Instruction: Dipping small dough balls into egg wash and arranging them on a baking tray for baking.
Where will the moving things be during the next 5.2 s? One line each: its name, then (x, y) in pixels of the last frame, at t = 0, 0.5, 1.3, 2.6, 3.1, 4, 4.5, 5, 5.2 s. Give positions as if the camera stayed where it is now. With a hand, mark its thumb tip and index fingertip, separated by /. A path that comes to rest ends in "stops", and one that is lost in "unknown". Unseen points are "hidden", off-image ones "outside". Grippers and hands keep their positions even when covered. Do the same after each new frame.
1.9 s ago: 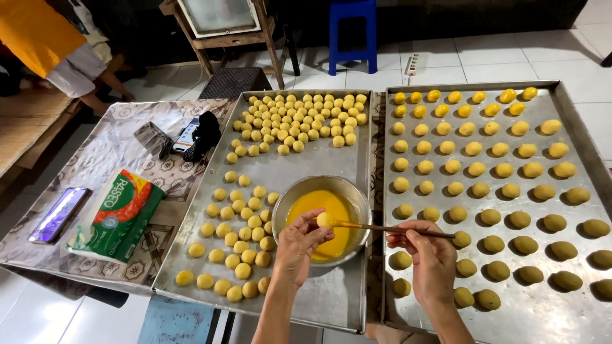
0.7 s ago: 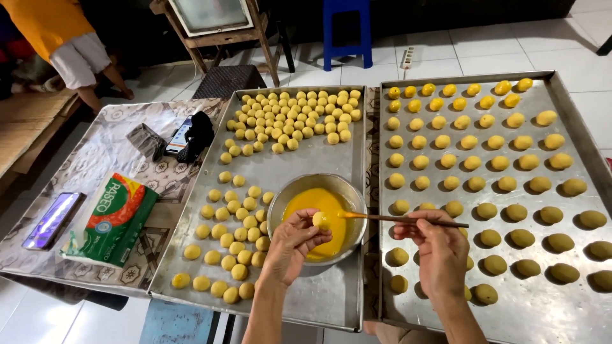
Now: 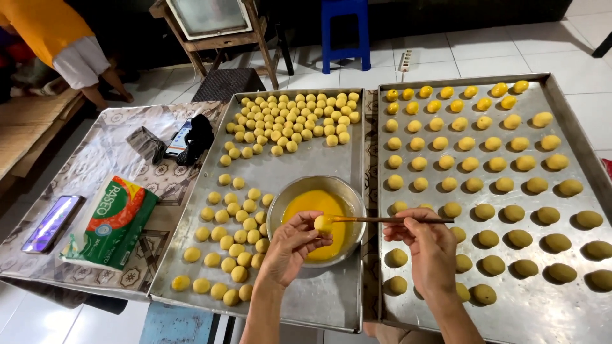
small yellow dough ball: (322, 224) (316, 220) (305, 221) (312, 215) (320, 215) (323, 217) (327, 216) (324, 219) (323, 220)
thin brush with brown handle: (390, 220) (381, 248) (354, 228) (397, 228) (395, 228) (398, 233) (400, 234) (400, 237) (396, 242)
left hand: (316, 232)/(320, 216) (311, 229)/(313, 214) (302, 230)/(299, 212) (311, 222)/(297, 205) (319, 223)/(305, 203) (324, 226)/(311, 205) (325, 226)/(316, 205) (322, 225)/(311, 206) (321, 225)/(310, 206)
right hand: (409, 221)/(399, 218) (394, 260)/(383, 253) (348, 235)/(339, 228) (413, 230)/(404, 226) (413, 231)/(403, 227) (414, 239)/(406, 234) (416, 239)/(406, 233) (413, 246)/(404, 238) (407, 253)/(399, 244)

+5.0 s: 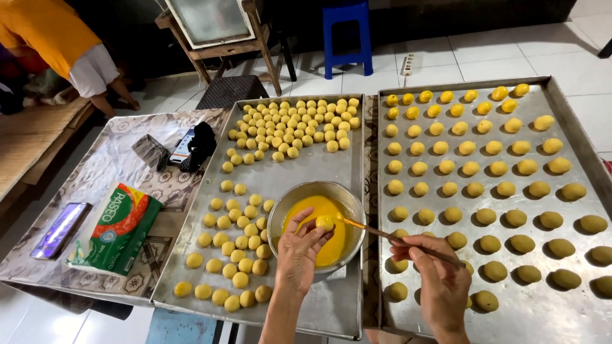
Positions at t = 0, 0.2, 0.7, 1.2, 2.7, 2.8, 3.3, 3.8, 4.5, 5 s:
thin brush with brown handle: (400, 241) (395, 246) (395, 244) (381, 247) (391, 229) (390, 231) (391, 232) (393, 233) (404, 236) (401, 240)
right hand: (413, 250)/(403, 242) (406, 257)/(398, 248) (402, 256)/(393, 247) (391, 259)/(381, 249) (412, 229)/(401, 228) (409, 230)/(399, 229) (409, 232)/(401, 230) (410, 233)/(402, 230) (422, 237)/(413, 234) (413, 243)/(402, 241)

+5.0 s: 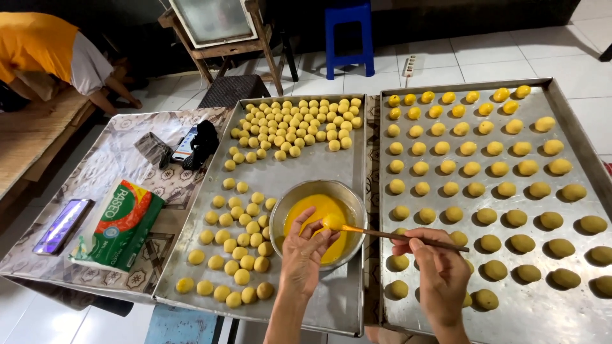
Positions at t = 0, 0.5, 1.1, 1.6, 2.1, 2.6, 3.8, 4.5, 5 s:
thin brush with brown handle: (404, 238) (414, 238) (410, 233) (422, 236) (410, 242) (406, 245) (407, 224) (405, 235) (412, 235)
left hand: (328, 233)/(314, 209) (324, 230)/(314, 207) (330, 232)/(321, 208) (335, 234)/(327, 208) (332, 233)/(322, 208) (331, 234)/(321, 208) (323, 232)/(325, 214) (320, 231)/(323, 211) (321, 231)/(319, 210)
right hand: (415, 241)/(404, 239) (427, 242)/(415, 241) (425, 236)/(413, 235) (439, 243)/(431, 235) (430, 245)/(422, 240) (428, 251)/(420, 246) (426, 221)/(413, 222) (425, 237)/(416, 233) (431, 238)/(422, 234)

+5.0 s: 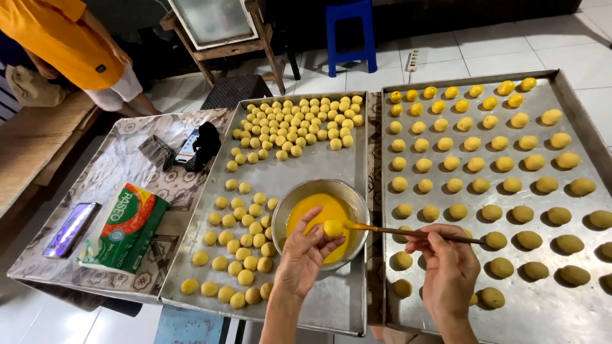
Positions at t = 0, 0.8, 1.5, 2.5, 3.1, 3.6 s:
thin brush with brown handle: (413, 233) (415, 236) (407, 237) (370, 281) (367, 279) (392, 267)
left hand: (321, 230)/(320, 209) (323, 228)/(329, 214) (314, 224)/(331, 214) (306, 224)/(325, 212) (307, 221)/(327, 209) (311, 221)/(327, 211)
right hand: (432, 236)/(424, 232) (434, 238)/(423, 237) (422, 245)/(411, 238) (382, 301)/(367, 289) (375, 296)/(363, 287) (402, 281)/(389, 270)

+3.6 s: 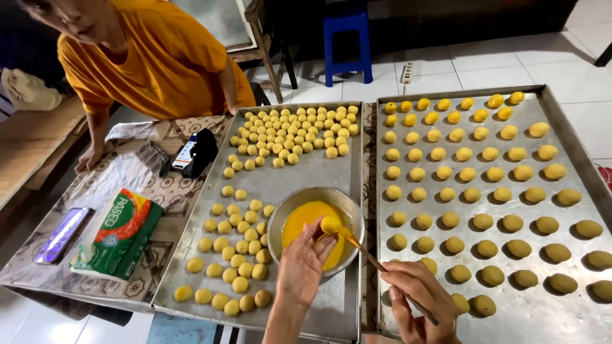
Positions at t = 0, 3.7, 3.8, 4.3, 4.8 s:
small yellow dough ball: (330, 225) (527, 112) stops
thin brush with brown handle: (386, 273) (571, 263) (554, 255) (348, 234) (336, 243)
left hand: (307, 228)/(322, 218) (406, 144)/(407, 122) (354, 179)/(351, 161) (282, 270)/(270, 253) (278, 284)/(269, 272)
right hand: (395, 287)/(383, 276) outside outside/(611, 277) (355, 241)/(348, 233) (340, 247)/(336, 241)

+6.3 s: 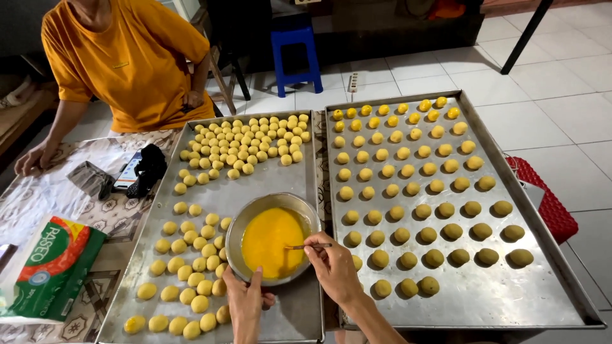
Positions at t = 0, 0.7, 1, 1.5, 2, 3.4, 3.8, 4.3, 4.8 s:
thin brush with brown handle: (306, 247) (311, 245) (312, 246) (307, 249) (288, 253) (288, 249) (288, 250) (289, 253) (304, 253)
metal bowl of egg wash: (273, 239) (274, 242) (269, 244) (258, 246) (244, 250) (245, 250) (244, 251) (247, 253) (257, 250)
left hand: (258, 269)/(234, 267) (252, 276)/(235, 266) (246, 279)/(224, 268) (235, 279)/(211, 270) (224, 280)/(194, 274) (220, 285)/(194, 272) (221, 284)/(195, 276) (224, 285)/(198, 276) (231, 280)/(201, 277)
right hand: (306, 249)/(304, 248) (311, 240)/(310, 235) (308, 244)/(319, 226) (304, 276)/(329, 238) (298, 268)/(323, 241) (317, 276)/(323, 243) (379, 282)/(392, 241) (314, 310)/(301, 291) (542, 240)/(537, 246)

